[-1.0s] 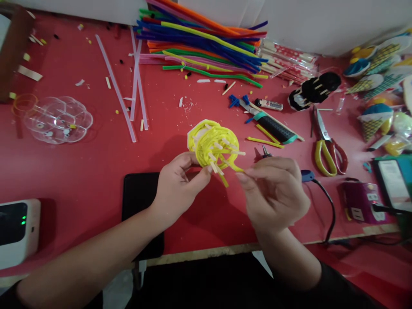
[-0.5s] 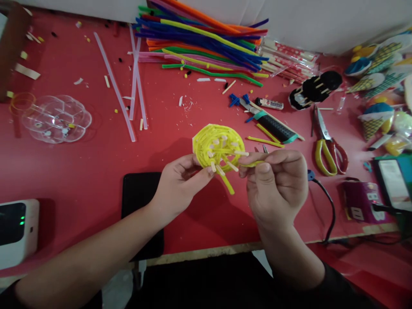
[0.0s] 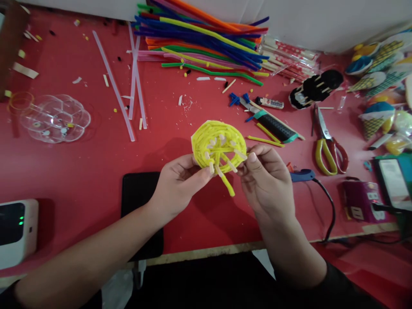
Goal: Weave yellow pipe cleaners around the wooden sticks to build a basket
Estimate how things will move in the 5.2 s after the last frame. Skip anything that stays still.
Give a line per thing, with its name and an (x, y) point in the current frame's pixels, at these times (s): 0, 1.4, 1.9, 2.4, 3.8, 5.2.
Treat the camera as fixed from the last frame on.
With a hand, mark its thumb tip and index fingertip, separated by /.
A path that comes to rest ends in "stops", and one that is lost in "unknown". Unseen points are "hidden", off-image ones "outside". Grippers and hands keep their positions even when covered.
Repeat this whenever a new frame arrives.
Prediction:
yellow pipe cleaner basket with wooden sticks: (219, 147) (211, 143) (207, 138) (206, 140) (207, 142) (212, 142)
blue hot glue gun: (281, 173) (281, 173) (276, 174) (286, 216) (254, 200) (268, 204)
left hand: (220, 168)/(217, 164) (211, 155)/(205, 159) (208, 151)/(199, 159) (206, 152)/(201, 158) (209, 161)/(206, 171) (213, 158)/(202, 164)
right hand: (247, 154)/(251, 157) (222, 179)/(217, 173) (295, 182)/(287, 164) (265, 209)/(267, 194) (251, 200)/(249, 198) (260, 203)/(259, 201)

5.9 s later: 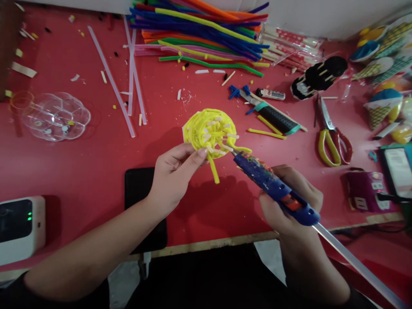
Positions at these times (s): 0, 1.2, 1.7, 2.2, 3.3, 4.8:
yellow pipe cleaner basket with wooden sticks: (210, 134) (201, 127) (202, 129) (207, 132) (208, 130) (227, 146)
blue hot glue gun: (273, 187) (282, 165) stops
left hand: (210, 150)/(206, 156) (206, 144)/(195, 149) (204, 143)/(196, 148) (210, 150)/(205, 148) (220, 157)/(213, 152) (216, 180)/(208, 174)
right hand: (263, 191)/(262, 188) (221, 167)/(216, 165) (228, 150)/(220, 154) (227, 154)/(225, 158) (227, 162)/(231, 167) (230, 185)/(248, 204)

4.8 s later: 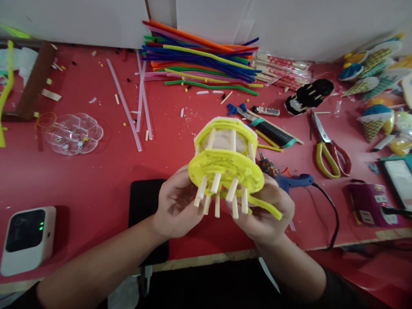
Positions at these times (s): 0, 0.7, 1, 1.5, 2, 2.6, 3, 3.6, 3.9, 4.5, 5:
yellow pipe cleaner basket with wooden sticks: (226, 161) (234, 156) (232, 160) (227, 162) (225, 161) (226, 153) (223, 151) (209, 149) (211, 153) (215, 159) (209, 151)
left hand: (216, 193)/(209, 187) (221, 197)/(220, 177) (226, 200)/(217, 185) (222, 192)/(216, 184) (229, 190)/(217, 185) (203, 159)/(200, 158) (223, 171)/(211, 168) (209, 166)/(209, 171) (214, 172)/(213, 179) (213, 178)/(213, 184) (205, 162)/(205, 167)
right hand: (230, 198)/(247, 216) (241, 191)/(259, 201) (243, 195)/(259, 205) (238, 192)/(248, 198) (236, 190)/(245, 195) (232, 173)/(241, 181) (228, 172)/(237, 176) (236, 180)/(250, 182) (225, 181)/(227, 178) (226, 173)/(240, 171) (225, 179)/(236, 181)

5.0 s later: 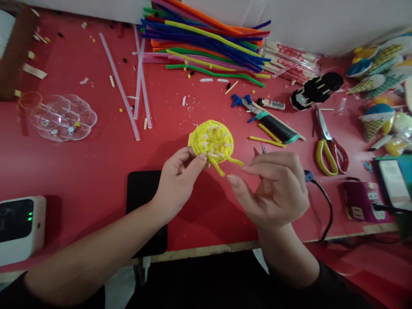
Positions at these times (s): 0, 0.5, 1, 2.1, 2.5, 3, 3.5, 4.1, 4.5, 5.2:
yellow pipe cleaner basket with wooden sticks: (212, 142) (210, 140) (213, 142) (215, 134) (216, 135) (215, 137) (213, 139) (220, 143) (221, 146) (222, 154)
left hand: (207, 154)/(207, 160) (213, 158)/(210, 159) (217, 159)/(214, 161) (216, 163)/(214, 150) (216, 166)/(216, 160) (213, 169)/(214, 172) (217, 163)/(214, 162) (221, 168)/(218, 170) (220, 172)/(221, 163) (222, 168)/(219, 177)
right hand: (229, 172)/(241, 175) (224, 174)/(230, 170) (231, 166)/(236, 164) (228, 175)/(235, 172) (236, 184)/(240, 188) (241, 172)/(243, 176) (230, 171)/(230, 175) (233, 170)/(236, 174) (231, 168)/(234, 166) (246, 163)/(241, 159)

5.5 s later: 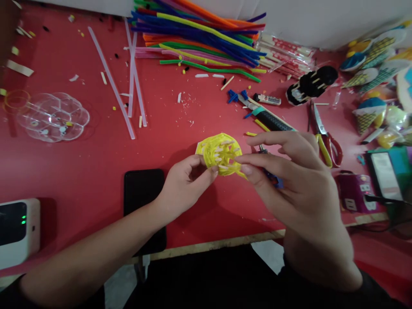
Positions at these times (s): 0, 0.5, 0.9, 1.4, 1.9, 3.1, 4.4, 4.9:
yellow pipe cleaner basket with wooden sticks: (219, 154) (221, 158) (220, 157) (216, 153) (204, 144) (202, 143) (210, 138) (214, 138)
left hand: (221, 169)/(218, 173) (223, 172)/(219, 173) (223, 172)/(219, 174) (221, 172)/(220, 167) (211, 163)/(203, 170) (218, 163)/(207, 167) (215, 155)/(207, 152) (221, 160)/(209, 159)
right hand: (245, 167)/(236, 164) (241, 165)/(236, 168) (236, 160)/(241, 167) (234, 148)/(239, 162) (215, 156)/(211, 162) (207, 155)/(205, 159) (220, 161)/(217, 163) (210, 167)/(219, 157)

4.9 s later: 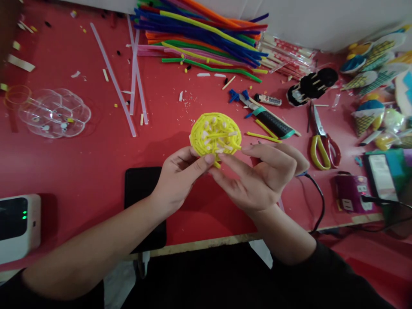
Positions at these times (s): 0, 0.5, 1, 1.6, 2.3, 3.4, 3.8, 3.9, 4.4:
yellow pipe cleaner basket with wooden sticks: (216, 136) (215, 138) (216, 141) (217, 140) (219, 140) (229, 157) stops
left hand: (222, 158)/(211, 158) (219, 154)/(212, 154) (221, 155)/(214, 154) (220, 156)/(213, 160) (224, 165)/(213, 164) (227, 177)/(218, 180) (227, 180)/(222, 179) (227, 179)/(222, 181) (225, 177)/(219, 182)
right hand: (211, 165)/(220, 155) (218, 159)/(213, 159) (222, 157)/(213, 160) (226, 159)/(215, 166) (229, 165)/(231, 160) unknown

